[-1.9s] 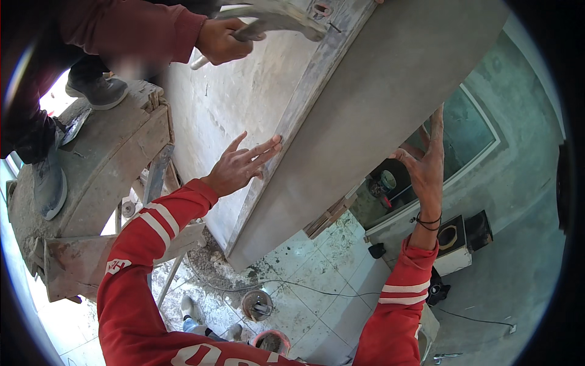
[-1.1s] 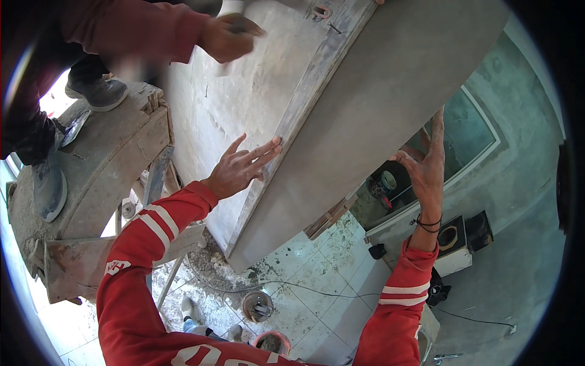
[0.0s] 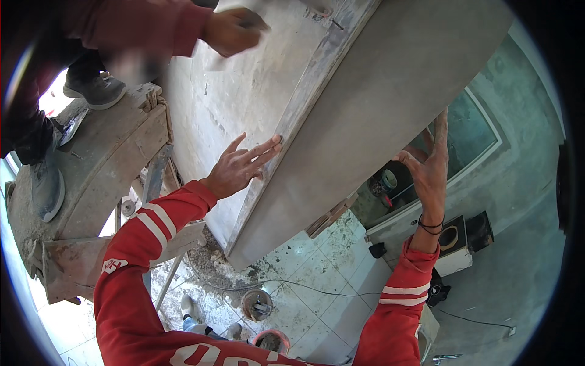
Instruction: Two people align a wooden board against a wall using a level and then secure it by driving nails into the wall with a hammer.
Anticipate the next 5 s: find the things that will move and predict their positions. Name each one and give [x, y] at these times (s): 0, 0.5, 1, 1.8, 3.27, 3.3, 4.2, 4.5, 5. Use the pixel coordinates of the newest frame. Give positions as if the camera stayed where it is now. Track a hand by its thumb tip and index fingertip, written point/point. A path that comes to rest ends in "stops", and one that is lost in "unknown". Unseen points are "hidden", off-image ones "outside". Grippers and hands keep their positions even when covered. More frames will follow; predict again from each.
long wooden board: [294, 117] [293, 112] [295, 115] [322, 125] [358, 143] [360, 146] [286, 217] stops
left hand: [260, 177]/[278, 146] [260, 176]/[278, 146] [260, 176]/[278, 146] [258, 175]/[279, 146] [278, 168]/[258, 134] [279, 169]/[260, 135] [231, 294]/[227, 277] [202, 334]/[199, 321] [196, 317]/[190, 308]
right hand: [390, 151]/[442, 102] [392, 150]/[441, 101] [391, 150]/[443, 101] [390, 151]/[442, 102] [270, 321]/[280, 314] [270, 322]/[280, 315] [269, 338]/[272, 333] [266, 346]/[267, 343] [267, 336]/[264, 338]

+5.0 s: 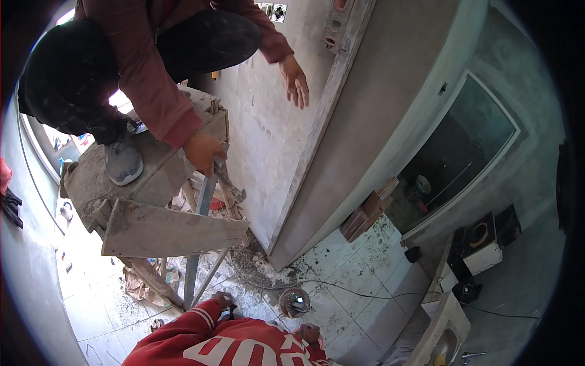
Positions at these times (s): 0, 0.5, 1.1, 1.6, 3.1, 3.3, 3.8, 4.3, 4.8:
left hand: [236, 304]/[230, 296] [237, 313]/[232, 305] [232, 331]/[225, 324] [210, 299]/[205, 291] [199, 323]/[200, 319] [197, 322]/[198, 319] [198, 325]/[198, 320] [194, 322]/[201, 321] [190, 322]/[198, 322]
right hand: [302, 324]/[299, 326] [311, 329]/[308, 331] [310, 337]/[309, 338] [271, 316]/[271, 314] [265, 342]/[266, 343] [261, 347]/[266, 345] [267, 342]/[270, 344] [266, 343]/[267, 343] [264, 345]/[265, 347]

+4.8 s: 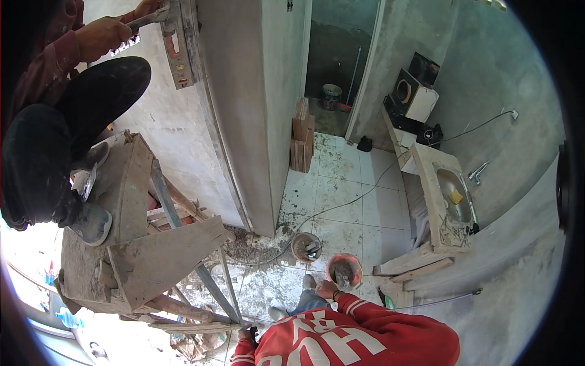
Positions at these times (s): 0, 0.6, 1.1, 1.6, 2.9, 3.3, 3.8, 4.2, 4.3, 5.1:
long wooden board: [210, 114] [210, 114] [210, 114] [202, 44] [196, 14] [198, 44] [199, 43] [194, 41] [194, 42] [203, 51]
left hand: [249, 325]/[254, 320] [248, 295]/[250, 295] [224, 175]/[210, 164] [219, 112]/[201, 111] [224, 112]/[209, 115] [225, 114]/[213, 112] [221, 113]/[206, 115] [217, 114]/[207, 114] [217, 114]/[206, 114] [222, 113]/[213, 114]
right hand: [315, 290]/[316, 291] [312, 285]/[316, 284] [292, 209]/[295, 200] [267, 130]/[279, 113] [257, 123]/[271, 104] [237, 110]/[240, 97] [242, 101]/[251, 86] [253, 110]/[274, 89] [249, 113]/[269, 87] [261, 103]/[273, 84]

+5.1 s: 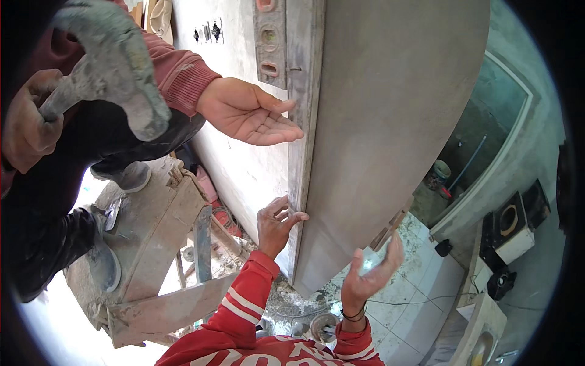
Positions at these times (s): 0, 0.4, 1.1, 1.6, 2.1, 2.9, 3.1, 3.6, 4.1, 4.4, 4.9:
claw hammer: [87, 81] [87, 81] [149, 4] outside [301, 349] [354, 299] [359, 279] [347, 276] [308, 304] [309, 301] [297, 296]
long wooden board: [302, 146] [322, 149] [333, 144] [341, 140] [318, 181] [336, 166] [339, 138] [365, 107] [362, 105] [330, 175] [330, 176]
left hand: [307, 214]/[298, 204] [306, 211]/[296, 190] [304, 210]/[305, 187] [307, 207]/[306, 189] [307, 206]/[305, 192] [310, 206]/[310, 193] [298, 207]/[304, 198] [313, 209]/[309, 191] stops
right hand: [360, 251]/[392, 237] [259, 236]/[266, 228] [49, 61]/[64, 31] unknown

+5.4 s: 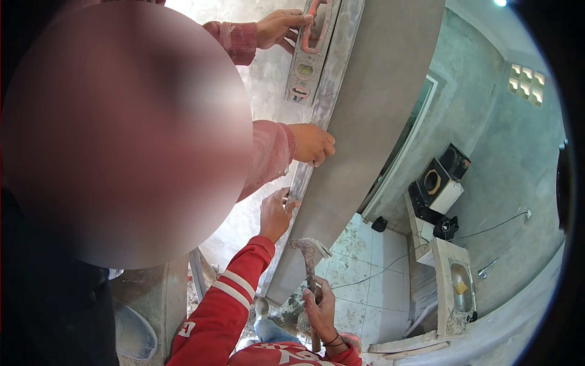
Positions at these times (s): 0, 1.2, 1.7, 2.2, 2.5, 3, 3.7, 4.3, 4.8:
claw hammer: [311, 273] [318, 269] [324, 261] [308, 273] [290, 258] [330, 112] stops
long wooden board: [322, 117] [322, 114] [323, 116] [318, 108] [318, 112] [323, 110] [301, 169] stops
left hand: [296, 201]/[290, 190] [296, 201]/[291, 193] [284, 202]/[280, 191] [301, 243]/[308, 240] [297, 286]/[299, 281] [296, 226]/[299, 225] [289, 201]/[284, 193] stops
right hand: [306, 290]/[312, 278] [310, 288]/[319, 274] [309, 282]/[322, 264] [302, 290]/[307, 276] [293, 293]/[297, 285] [288, 278]/[290, 267] [282, 223]/[286, 221] [297, 218]/[304, 216] [298, 187]/[324, 165]

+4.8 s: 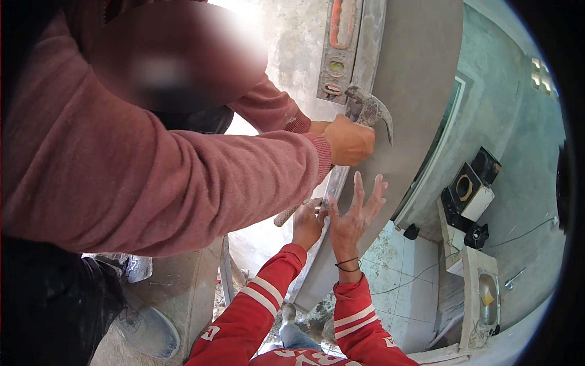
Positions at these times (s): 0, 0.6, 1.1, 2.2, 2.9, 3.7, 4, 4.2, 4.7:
long wooden board: [337, 178] [339, 178] [354, 109] [360, 112] [367, 112] [354, 97] [365, 109] [342, 122] [336, 191]
right hand: [331, 197]/[357, 175] [332, 192]/[351, 172] [333, 198]/[351, 183] [332, 193]/[352, 173] [325, 219]/[341, 198] [210, 267]/[217, 249] [225, 260]/[231, 235] [273, 250]/[285, 219] [318, 239]/[329, 240]

